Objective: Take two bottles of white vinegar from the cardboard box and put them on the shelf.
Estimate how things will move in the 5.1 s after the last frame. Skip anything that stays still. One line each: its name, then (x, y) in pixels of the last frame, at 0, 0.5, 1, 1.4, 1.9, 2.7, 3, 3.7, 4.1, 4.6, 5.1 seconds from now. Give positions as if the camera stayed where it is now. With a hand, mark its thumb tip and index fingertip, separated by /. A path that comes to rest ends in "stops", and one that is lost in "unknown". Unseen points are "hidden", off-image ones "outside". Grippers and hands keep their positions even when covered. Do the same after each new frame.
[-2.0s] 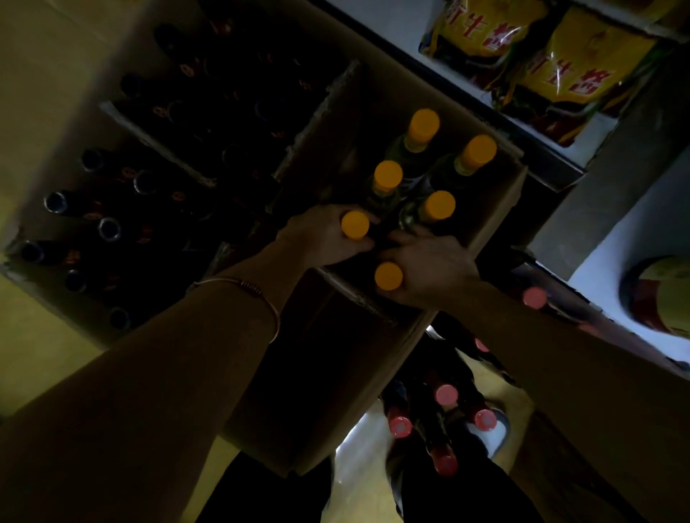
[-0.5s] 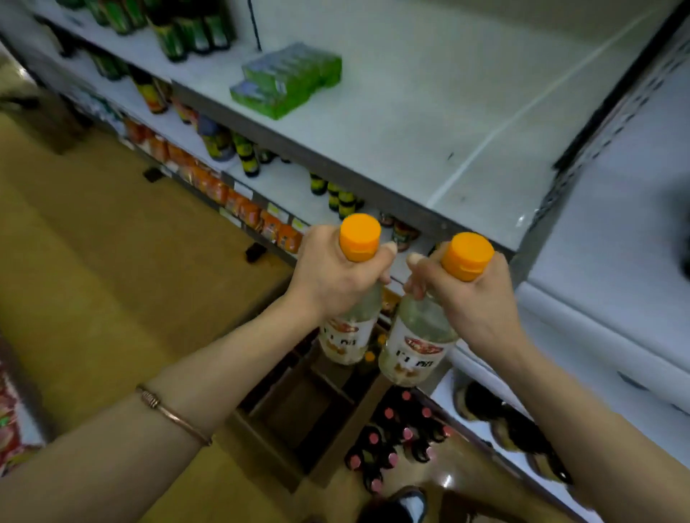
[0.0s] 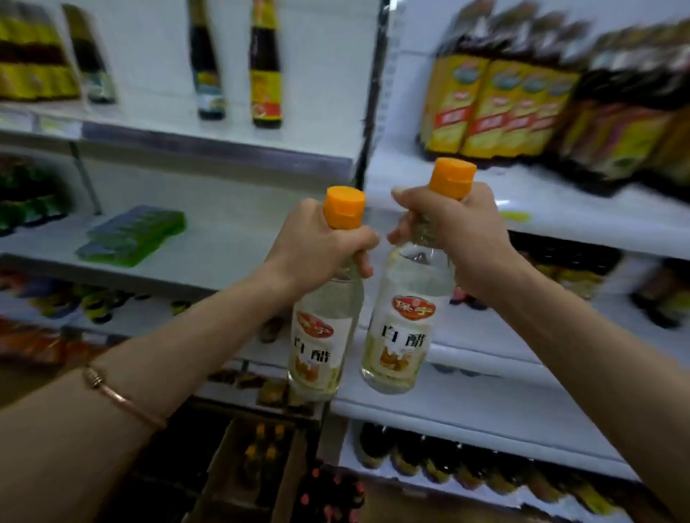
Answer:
white vinegar bottle with orange cap: (326, 313) outside outside outside outside outside outside outside outside outside outside
white vinegar bottle with orange cap: (412, 300) outside hidden outside outside outside outside outside outside outside outside
left hand: (377, 236)/(361, 260) outside unknown
right hand: (394, 191)/(405, 220) outside unknown

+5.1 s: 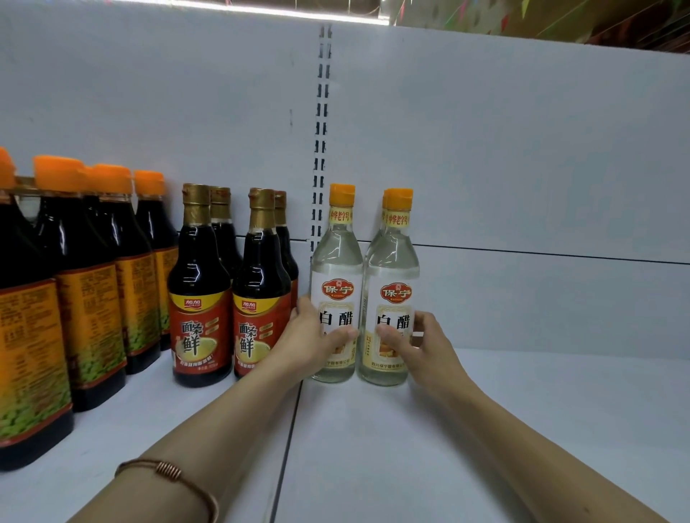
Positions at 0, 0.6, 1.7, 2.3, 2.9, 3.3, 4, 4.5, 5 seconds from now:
left hand: (353, 327)/(319, 298) (346, 356)/(319, 306) unknown
right hand: (378, 325)/(397, 314) (387, 346)/(428, 325) unknown

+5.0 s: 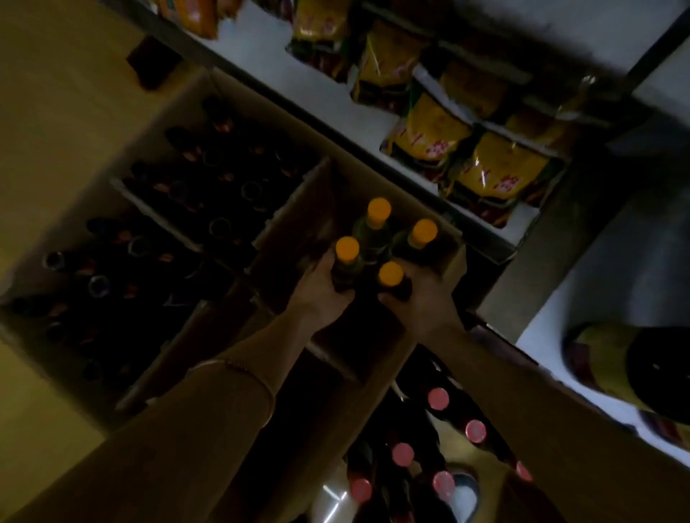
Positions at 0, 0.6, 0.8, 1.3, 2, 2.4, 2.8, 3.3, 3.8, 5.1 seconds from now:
white vinegar bottle with orange cap: (345, 270) (332, 283) (328, 289) (327, 272) hidden hidden hidden hidden hidden hidden
white vinegar bottle with orange cap: (388, 287) (377, 285) (387, 289) (495, 293) hidden hidden hidden hidden hidden hidden
left hand: (352, 289)/(338, 242) (354, 269)/(345, 254) (351, 276)/(342, 272) (387, 90)/(359, 177) unknown
right hand: (377, 294)/(383, 260) (361, 280)/(367, 265) (368, 287)/(374, 277) (444, 189)/(481, 218) unknown

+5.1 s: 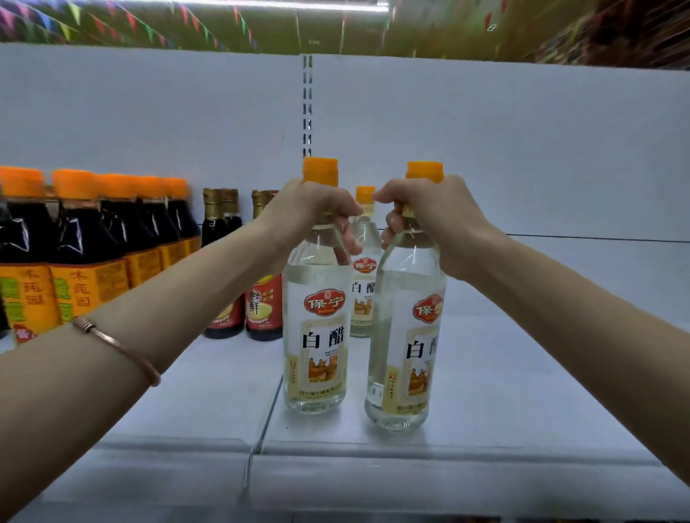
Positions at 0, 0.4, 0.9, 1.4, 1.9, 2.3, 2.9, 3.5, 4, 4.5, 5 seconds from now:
white vinegar bottle with orange cap: (317, 302) (314, 295) (315, 291) (320, 280) (319, 276) (320, 274) (316, 274) (319, 279) (319, 279) hidden hidden
white vinegar bottle with orange cap: (408, 310) (388, 301) (381, 295) (376, 283) (368, 279) (368, 278) (368, 276) (367, 279) (367, 279) hidden hidden
left hand: (357, 211)/(348, 228) (347, 222)/(341, 237) (350, 292)/(321, 238) (327, 319)/(317, 286) (319, 310)/(320, 289) (321, 308)/(321, 287) (319, 308)/(317, 287) (312, 319)/(280, 289) outside unknown
right hand: (374, 197)/(395, 207) (366, 208)/(373, 222) (353, 305)/(382, 248) (350, 335)/(369, 301) (341, 325)/(371, 300) (338, 325)/(369, 300) (339, 324)/(371, 301) (361, 315)/(388, 283) outside/(236, 511) unknown

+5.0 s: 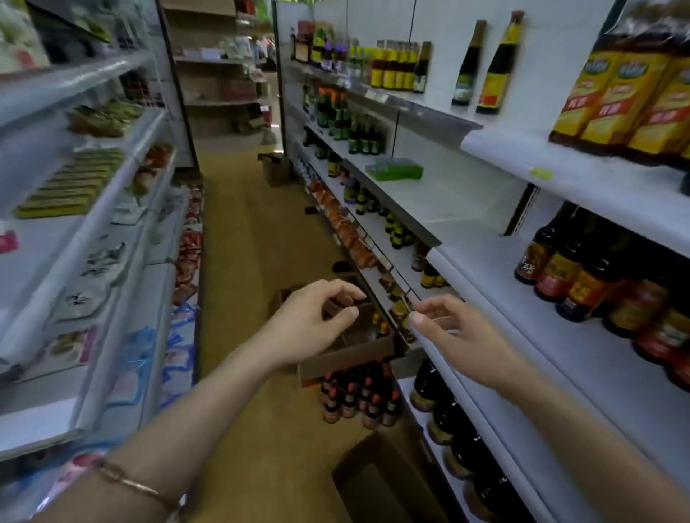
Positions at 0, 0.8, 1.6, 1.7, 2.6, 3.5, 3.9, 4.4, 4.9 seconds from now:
white vinegar bottle with orange cap: hidden (373, 325) (373, 325) (373, 325) (370, 323) (358, 269) (358, 207) (362, 147) (385, 125)
white vinegar bottle with orange cap: hidden (380, 331) (380, 331) (380, 331) (382, 333) (375, 280) (381, 211) (385, 147) (407, 126)
left hand: (359, 307)/(368, 297) (328, 221)/(332, 225) (368, 270)/(373, 272) (369, 284)/(374, 285) (378, 327)/(375, 324) (370, 268)/(367, 271) (374, 205)/(370, 207) (390, 138)/(382, 142) (425, 104)/(416, 114)
right hand: (410, 312)/(410, 307) (354, 218)/(358, 225) (381, 271)/(386, 276) (379, 286)/(384, 290) (377, 329)/(384, 331) (380, 271)/(382, 279) (385, 200)/(387, 211) (401, 130)/(397, 138) (443, 80)/(437, 98)

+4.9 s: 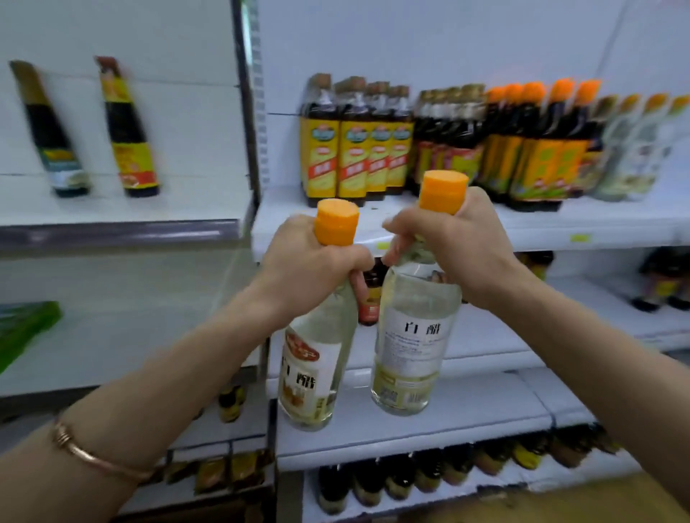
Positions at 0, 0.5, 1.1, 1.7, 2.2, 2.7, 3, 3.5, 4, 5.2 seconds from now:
white vinegar bottle with orange cap: (319, 334) outside outside outside (680, 149) (655, 159) (667, 157) (658, 161) stops
white vinegar bottle with orange cap: (418, 313) outside outside outside outside outside outside (688, 161) outside (655, 161)
left hand: (366, 259)/(360, 281) outside outside outside outside (677, 116)/(675, 122) outside/(673, 129) (678, 183)/(648, 165) (682, 181)/(657, 171) (664, 186)/(657, 169)
right hand: (386, 216)/(401, 244) outside outside outside outside (683, 112)/(685, 123) outside/(679, 129) (670, 190)/(664, 168) (686, 190)/(683, 170) (647, 207)/(640, 194)

